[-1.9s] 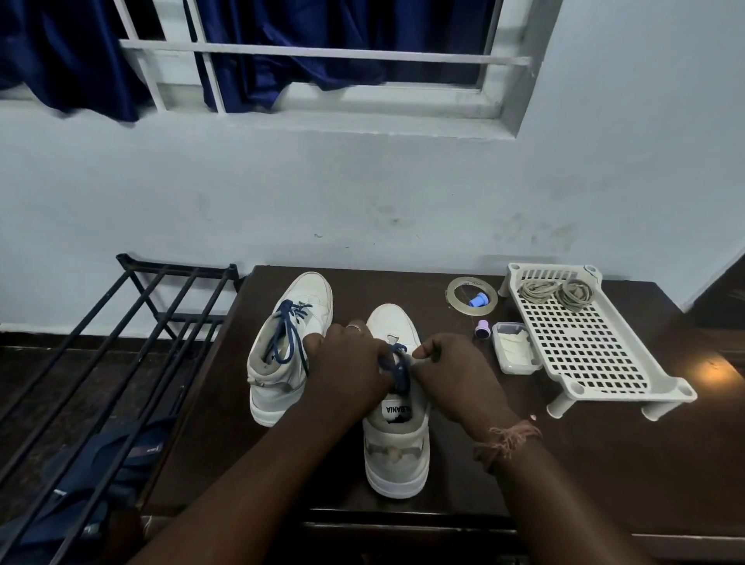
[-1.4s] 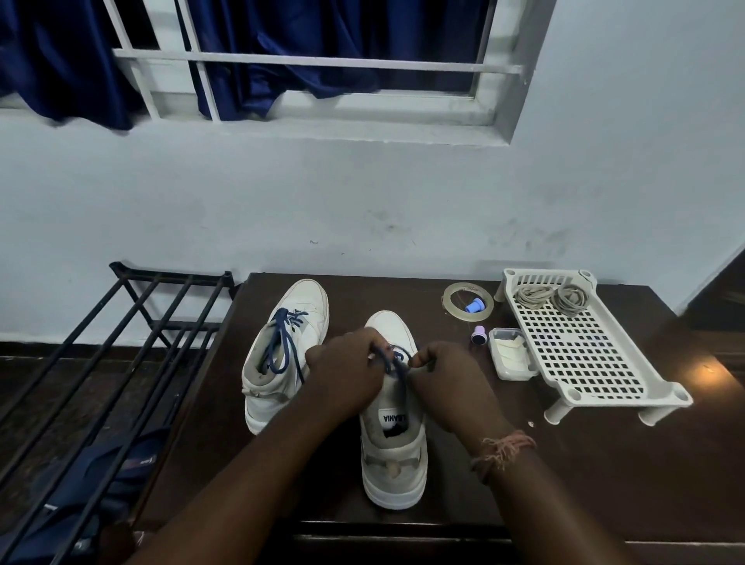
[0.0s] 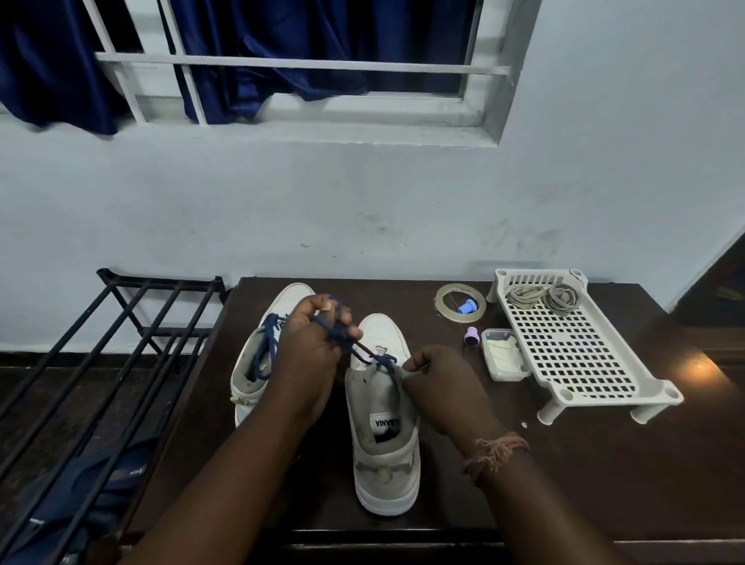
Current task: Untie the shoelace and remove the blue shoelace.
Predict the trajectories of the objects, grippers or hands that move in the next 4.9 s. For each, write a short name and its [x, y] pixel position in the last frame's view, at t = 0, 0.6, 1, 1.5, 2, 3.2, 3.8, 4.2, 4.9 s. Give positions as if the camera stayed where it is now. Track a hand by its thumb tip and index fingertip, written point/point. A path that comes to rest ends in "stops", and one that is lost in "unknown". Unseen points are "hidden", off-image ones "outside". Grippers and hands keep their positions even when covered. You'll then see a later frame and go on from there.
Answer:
blue shoelace: [347, 340] [372, 353] [339, 338] [372, 358] [375, 365] [379, 357] [386, 354] [383, 352] [393, 358]
left hand: [336, 306]/[338, 308] [361, 343]/[370, 343] [324, 335]/[343, 306] [377, 365]/[368, 353] [357, 375]/[352, 379] [357, 364]/[352, 375] [356, 365]/[353, 377] [357, 365]/[352, 375] [360, 347]/[362, 334]
right hand: [400, 366]/[406, 377] [400, 368]/[405, 376] [397, 370]/[395, 367] [387, 376]/[383, 369] [398, 370]/[388, 359] [382, 366]/[385, 319] [385, 318]/[401, 328] [415, 320]/[410, 338] [390, 337]/[413, 342]

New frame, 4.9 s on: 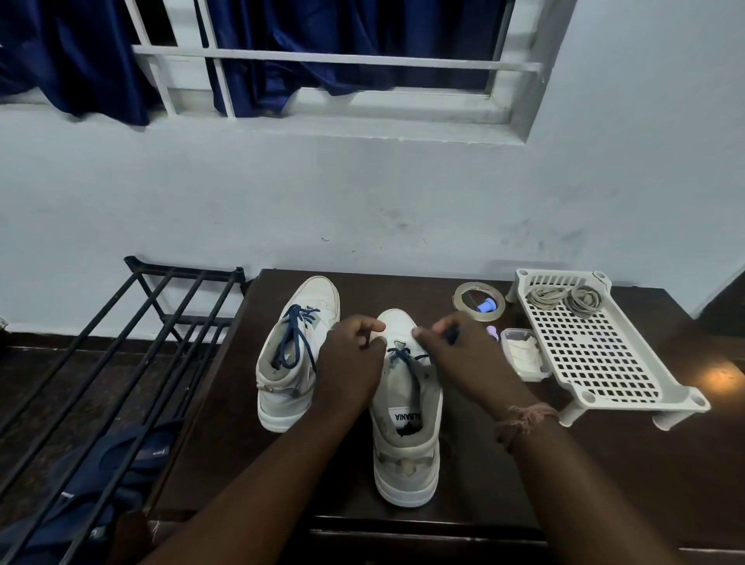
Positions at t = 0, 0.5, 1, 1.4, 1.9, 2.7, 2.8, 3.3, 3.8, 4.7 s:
blue shoelace: [414, 353] [413, 355] [418, 353] [414, 353] [408, 353] [410, 355] [408, 354] [388, 329] [401, 351] [388, 359]
left hand: [382, 340]/[384, 328] [382, 355]/[384, 336] [400, 361]/[397, 361] [402, 357]/[403, 340] [394, 356]/[396, 333] [403, 360]/[392, 361] [399, 361]/[388, 364] [373, 294]/[380, 303] [402, 338]/[392, 352] [386, 350]/[370, 358]
right hand: [413, 332]/[435, 338] [424, 363]/[419, 365] [422, 361]/[420, 358] [422, 352]/[431, 355] [416, 364]/[429, 359] [424, 356]/[429, 361] [423, 358]/[428, 360] [428, 361]/[430, 360] [424, 359]/[430, 358] [411, 359]/[398, 354]

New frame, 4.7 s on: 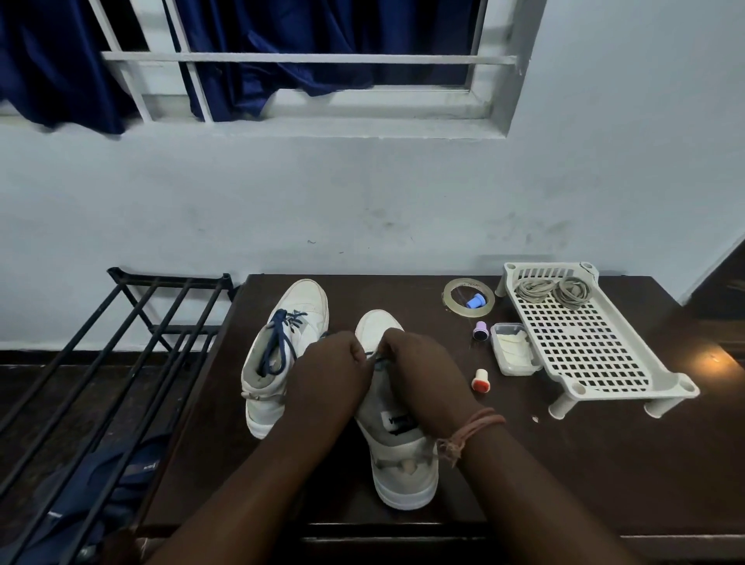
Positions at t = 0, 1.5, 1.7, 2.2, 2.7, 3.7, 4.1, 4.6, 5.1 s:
blue shoelace: [376, 360] [381, 344] [394, 343] [394, 346] [416, 333] [417, 345] [442, 337] [450, 313] [425, 342]
left hand: [373, 351]/[358, 360] [358, 361]/[358, 369] [360, 361]/[356, 371] [360, 364]/[362, 371] [360, 363]/[359, 371] [377, 366]/[376, 335] stops
right hand: [399, 360]/[386, 354] [393, 315]/[402, 335] [370, 335]/[388, 328] [397, 294]/[414, 323] [419, 281]/[428, 320] [413, 345]/[416, 356] [436, 302]/[443, 322] [458, 278]/[450, 295] [423, 331]/[423, 342]

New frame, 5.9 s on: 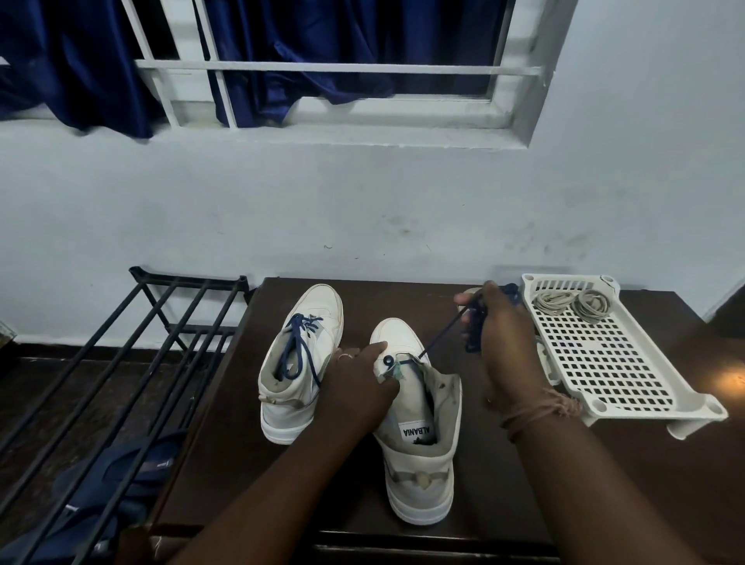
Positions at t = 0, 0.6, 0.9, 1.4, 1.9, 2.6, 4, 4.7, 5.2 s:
blue shoelace: [475, 319] [468, 338] [466, 346] [488, 309] [481, 295] [470, 323] [349, 307] [398, 350] [373, 320]
white sneaker: [416, 424] [415, 424] [416, 424] [416, 424] [421, 394] stops
left hand: [391, 380]/[382, 345] [392, 382]/[382, 345] [393, 383]/[381, 346] [396, 379]/[384, 349] [396, 347]/[388, 346] [406, 357]/[420, 370] [363, 316]/[363, 288] [395, 345]/[419, 337] [370, 319]/[391, 294]
right hand: [485, 285]/[464, 306] [465, 308]/[463, 327] [472, 309]/[460, 322] [502, 269]/[487, 290] [487, 254]/[475, 283] [487, 272]/[468, 300] [382, 353]/[382, 373] [416, 320]/[410, 326] [404, 338]/[392, 345]

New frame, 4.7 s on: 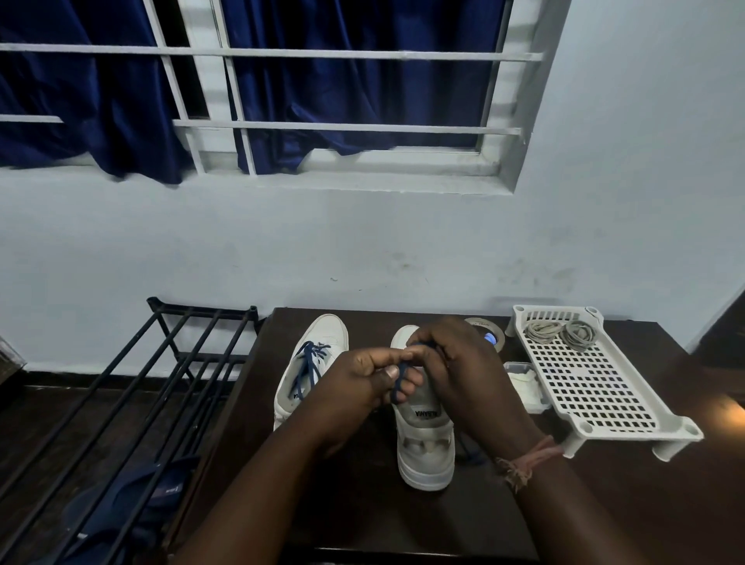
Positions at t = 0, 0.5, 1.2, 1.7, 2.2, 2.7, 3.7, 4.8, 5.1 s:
blue shoelace: [402, 373] [380, 347] [396, 378] [380, 345] [383, 347] [408, 377] [403, 356] [406, 360] [369, 329]
left hand: [399, 369]/[420, 362] [377, 346]/[395, 324] [396, 373]/[416, 375] [377, 346]/[392, 324] [386, 360]/[399, 338] [403, 368]/[429, 374] [398, 365]/[413, 364] [403, 356]/[428, 355] [365, 335]/[374, 310]
right hand: [417, 347]/[413, 351] [407, 363]/[396, 369] [409, 351]/[408, 354] [401, 368]/[403, 382] [391, 381]/[393, 389] [426, 338]/[422, 342] [420, 341]/[409, 340] [430, 336]/[419, 332] [396, 374]/[396, 384]

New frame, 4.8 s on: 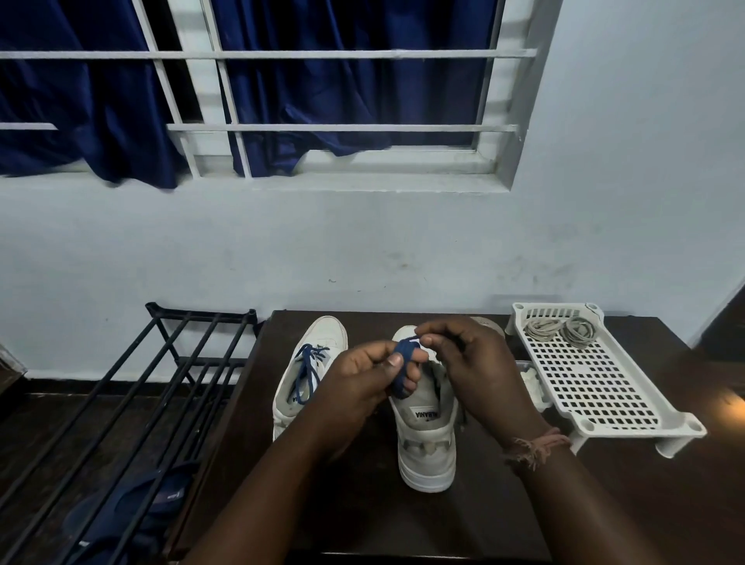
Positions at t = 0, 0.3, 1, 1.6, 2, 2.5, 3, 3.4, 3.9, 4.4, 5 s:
blue shoelace: [404, 361] [367, 331] [391, 354] [378, 338] [378, 344] [386, 340] [391, 338] [389, 334] [394, 344] [403, 342] [424, 348]
left hand: [401, 358]/[426, 356] [362, 337]/[372, 312] [394, 349]/[411, 348] [376, 346]/[393, 329] [378, 356]/[386, 328] [363, 336]/[397, 334] [383, 339]/[411, 347] [378, 335]/[408, 339] [373, 334]/[402, 339] [403, 368]/[418, 364] [432, 345]/[412, 322]
right hand: [428, 337]/[417, 332] [395, 376]/[395, 386] [420, 342]/[410, 340] [392, 361]/[386, 366] [398, 344]/[407, 339] [385, 355]/[393, 337] [391, 352]/[397, 345] [399, 357]/[393, 346] [392, 360]/[388, 363] [416, 361]/[405, 357] [429, 347]/[430, 361]

